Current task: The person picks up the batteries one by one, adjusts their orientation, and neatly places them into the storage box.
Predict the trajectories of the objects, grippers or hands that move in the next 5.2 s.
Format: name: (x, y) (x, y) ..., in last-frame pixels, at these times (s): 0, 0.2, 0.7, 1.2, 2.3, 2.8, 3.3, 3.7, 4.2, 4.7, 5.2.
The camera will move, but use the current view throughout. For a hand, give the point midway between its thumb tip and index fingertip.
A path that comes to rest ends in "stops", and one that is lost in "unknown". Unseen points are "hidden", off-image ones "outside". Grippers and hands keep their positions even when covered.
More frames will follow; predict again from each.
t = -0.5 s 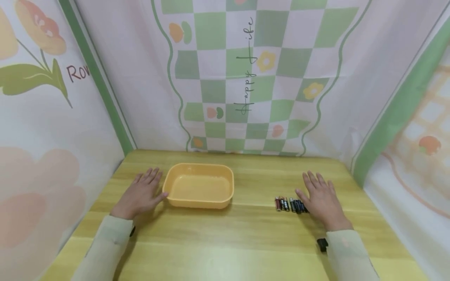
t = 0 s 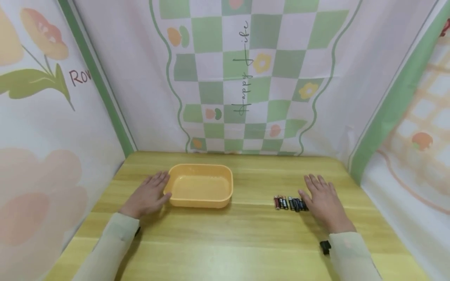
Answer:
black battery: hidden (305, 203) (305, 203) (305, 203) (305, 203) (305, 203) (305, 203) (306, 203) (305, 202) (306, 199) (302, 191)
orange plastic storage box: (198, 187) (198, 187) (202, 184) (203, 185) (203, 184) (207, 186) (209, 185) stops
left hand: (179, 185) (181, 184) (183, 184) (184, 184) (186, 184) (187, 185) stops
right hand: (313, 184) (315, 186) (317, 182) (320, 183) (321, 193) (314, 199) (313, 202) (313, 202) (313, 201) (312, 196) (310, 188)

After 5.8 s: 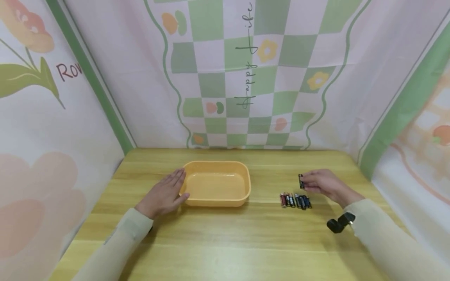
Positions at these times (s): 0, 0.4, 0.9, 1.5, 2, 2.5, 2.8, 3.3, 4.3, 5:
black battery: (302, 181) (291, 179) (279, 179) (265, 178) (250, 178) (239, 177) (235, 178) (226, 177) (207, 173) (195, 173)
right hand: (310, 178) (300, 176) (288, 175) (273, 174) (258, 175) (248, 174) (243, 175) (234, 175) (215, 171) (204, 171)

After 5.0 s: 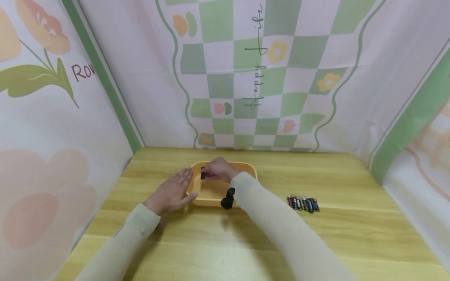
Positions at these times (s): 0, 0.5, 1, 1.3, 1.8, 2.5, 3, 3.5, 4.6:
black battery: (202, 173) (199, 178) (196, 181) (195, 183) (197, 185) stops
right hand: (211, 171) (207, 176) (205, 179) (204, 182) (206, 184) (207, 184) (207, 179) (207, 179) (228, 180)

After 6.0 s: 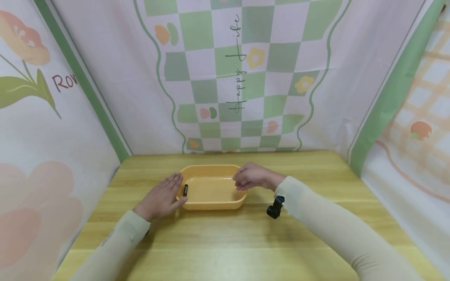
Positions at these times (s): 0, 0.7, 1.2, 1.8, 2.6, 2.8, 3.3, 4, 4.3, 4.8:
right hand: (243, 180) (262, 179) (273, 177) (286, 177) (301, 180) (302, 182) (306, 186) (310, 193) (311, 196) (311, 198)

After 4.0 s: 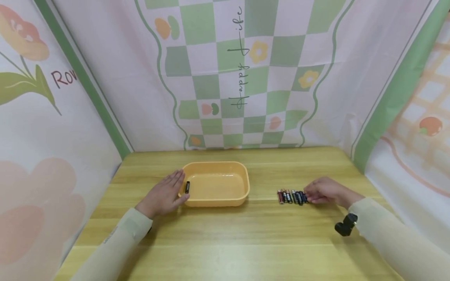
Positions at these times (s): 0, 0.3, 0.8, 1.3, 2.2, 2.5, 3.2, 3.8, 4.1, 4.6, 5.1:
black and gold battery: (306, 197) (306, 197) (306, 197) (307, 197) (308, 195) (307, 191) (299, 183) (289, 177) (282, 177) (271, 178) (266, 178)
right hand: (313, 191) (314, 193) (315, 196) (314, 197) (314, 194) (313, 189) (307, 181) (296, 175) (290, 175) (279, 176) (274, 176)

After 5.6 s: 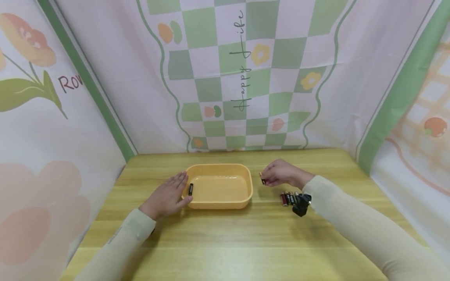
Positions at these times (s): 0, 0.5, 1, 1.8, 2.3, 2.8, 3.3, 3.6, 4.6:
black and gold battery: (263, 179) (254, 180) (250, 179) (240, 180) (233, 180) (228, 182) (222, 184) (219, 184) (210, 182)
right hand: (270, 177) (262, 178) (258, 178) (248, 179) (241, 179) (235, 181) (230, 182) (227, 184) (218, 181)

